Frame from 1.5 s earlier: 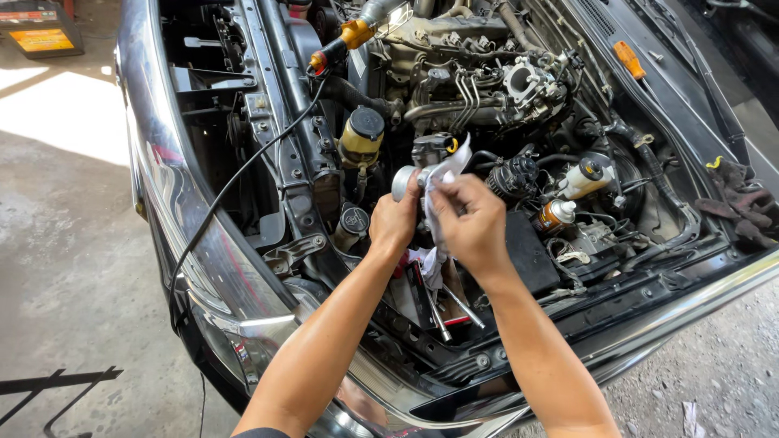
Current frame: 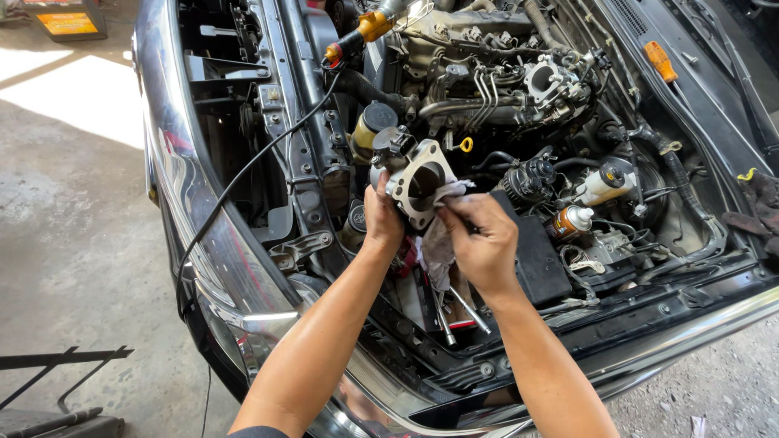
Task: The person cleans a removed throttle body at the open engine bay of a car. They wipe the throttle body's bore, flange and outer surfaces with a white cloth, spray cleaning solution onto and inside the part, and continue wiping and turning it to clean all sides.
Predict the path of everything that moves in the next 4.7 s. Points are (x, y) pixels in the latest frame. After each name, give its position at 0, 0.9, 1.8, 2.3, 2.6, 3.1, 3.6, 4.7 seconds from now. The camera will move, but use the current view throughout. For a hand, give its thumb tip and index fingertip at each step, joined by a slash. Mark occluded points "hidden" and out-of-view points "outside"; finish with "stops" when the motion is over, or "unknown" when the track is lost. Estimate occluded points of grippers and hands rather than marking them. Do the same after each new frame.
metal throttle body: (414, 180) (448, 207) (450, 214) (419, 206) (410, 196) (408, 199) (409, 198) (415, 208)
stained white cloth: (441, 231) (480, 225) (510, 209) (484, 204) (454, 222) (461, 226) (447, 210) (455, 225)
left hand: (381, 168)/(408, 166) (435, 182)/(433, 214) (425, 185)/(451, 189) (401, 180)/(447, 197) (398, 186)/(436, 204) (408, 190)/(448, 217) (410, 188)/(439, 207) (407, 191)/(446, 228)
right hand: (444, 209)/(448, 202) (479, 188)/(490, 186) (542, 173)/(534, 173) (506, 192)/(505, 170) (443, 215)/(441, 197) (444, 222)/(444, 223) (457, 212)/(450, 189) (469, 231)/(458, 229)

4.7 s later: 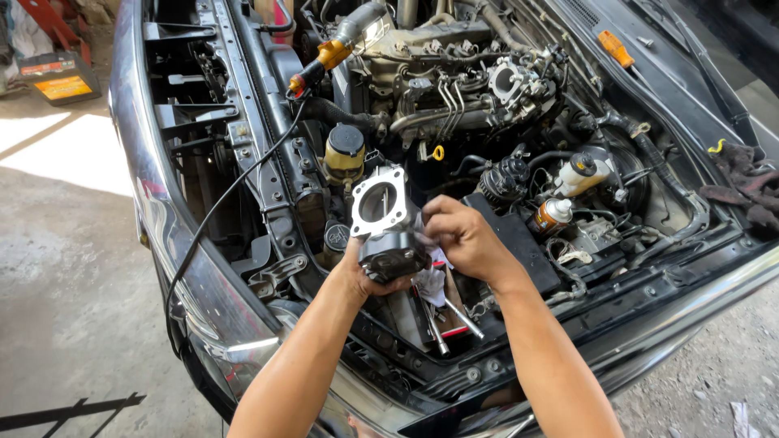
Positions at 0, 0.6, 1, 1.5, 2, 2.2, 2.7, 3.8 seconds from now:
metal throttle body: (386, 221) (389, 225) (401, 222) (399, 215) (384, 234) (378, 227) (378, 212) (398, 197)
stained white cloth: (422, 234) (420, 233) (445, 219) (431, 228) (422, 249) (418, 250) (427, 231) (417, 221)
left hand: (377, 206)/(418, 237) (381, 208)/(418, 236) (373, 198)/(416, 211) (373, 196)/(387, 195) (382, 219)/(388, 202) (359, 201)/(382, 192) (362, 198)/(395, 206) (350, 202)/(393, 206)
right hand: (438, 237)/(426, 237) (426, 236)/(421, 195) (439, 214)/(427, 208) (431, 223)/(426, 209) (423, 240)/(418, 220) (425, 249)/(423, 226) (448, 204)/(436, 200) (389, 252)/(415, 216)

